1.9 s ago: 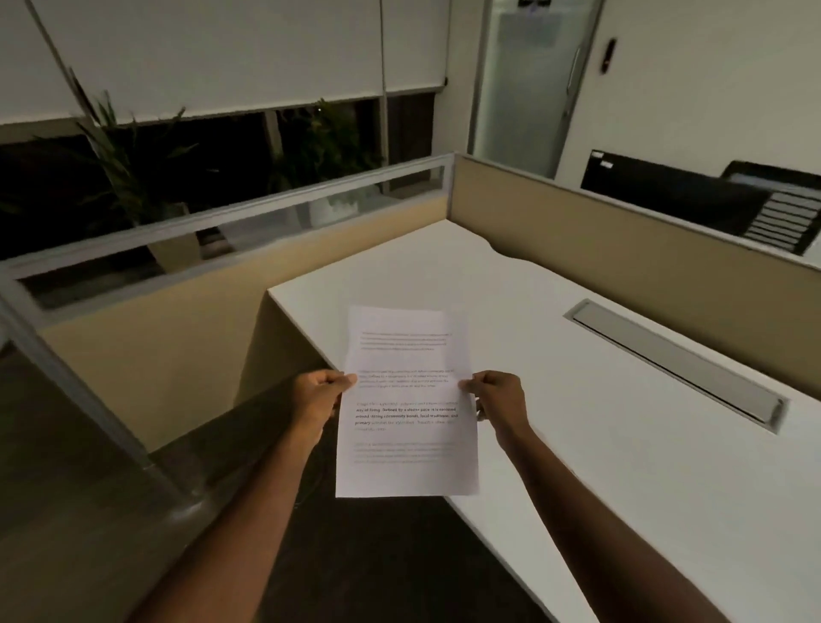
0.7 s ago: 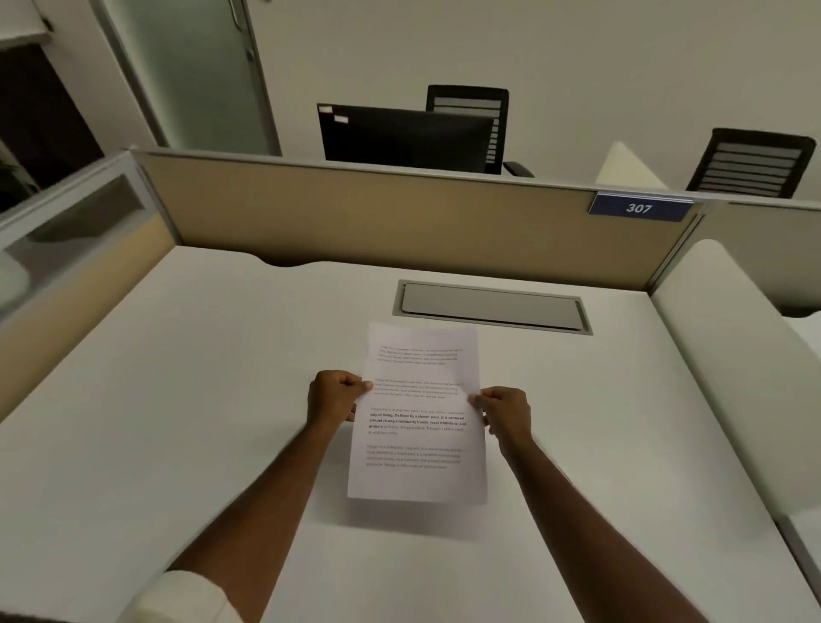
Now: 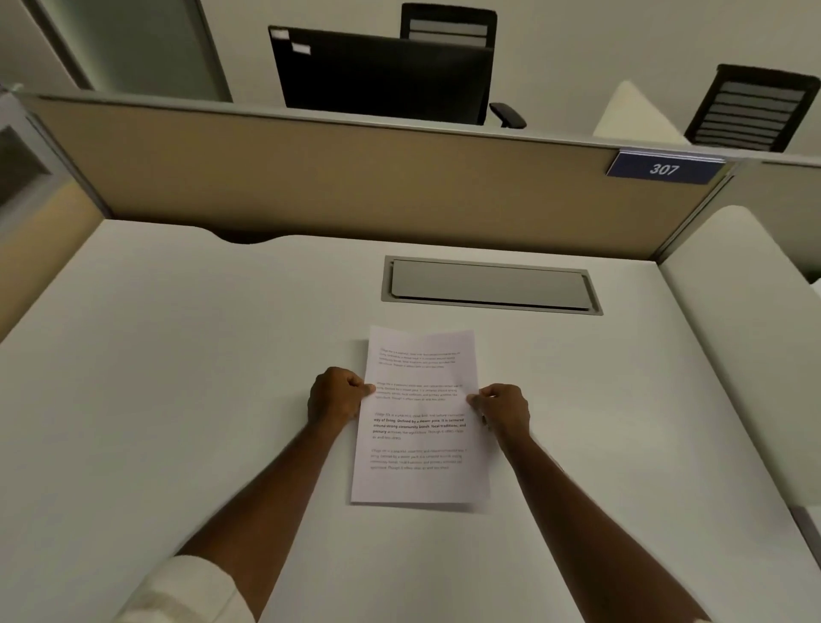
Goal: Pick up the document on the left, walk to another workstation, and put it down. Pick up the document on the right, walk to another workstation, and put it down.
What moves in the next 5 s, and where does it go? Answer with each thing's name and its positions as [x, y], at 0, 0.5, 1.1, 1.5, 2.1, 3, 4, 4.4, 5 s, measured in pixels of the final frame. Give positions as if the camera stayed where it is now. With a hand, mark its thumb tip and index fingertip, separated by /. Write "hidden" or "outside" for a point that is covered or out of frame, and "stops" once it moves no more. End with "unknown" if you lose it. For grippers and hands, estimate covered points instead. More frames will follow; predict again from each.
left hand: [373, 387]/[363, 399] [374, 386]/[356, 391] [380, 408]/[363, 367] [386, 366]/[370, 330] [551, 266]/[541, 198] outside unknown
right hand: [469, 398]/[474, 404] [469, 397]/[478, 398] [444, 419]/[464, 380] [450, 380]/[481, 332] [673, 289]/[731, 246] unknown

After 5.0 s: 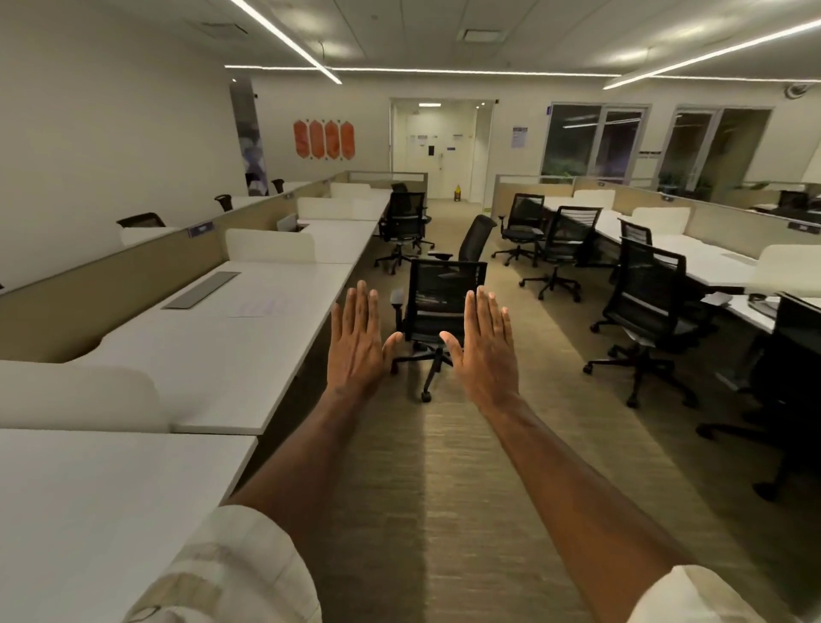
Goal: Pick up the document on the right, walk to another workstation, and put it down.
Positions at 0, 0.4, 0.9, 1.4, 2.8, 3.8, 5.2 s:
left hand: [398, 328]/[369, 290] [399, 272]/[380, 251] [388, 241]/[373, 227] [366, 235]/[351, 222] [248, 300]/[239, 303] [254, 308]/[242, 313] [260, 302]/[253, 308]
right hand: [445, 334]/[476, 296] [430, 278]/[447, 254] [415, 242]/[426, 226] [383, 227]/[388, 214] [268, 284]/[257, 274] [267, 293]/[269, 290] [274, 288]/[274, 286]

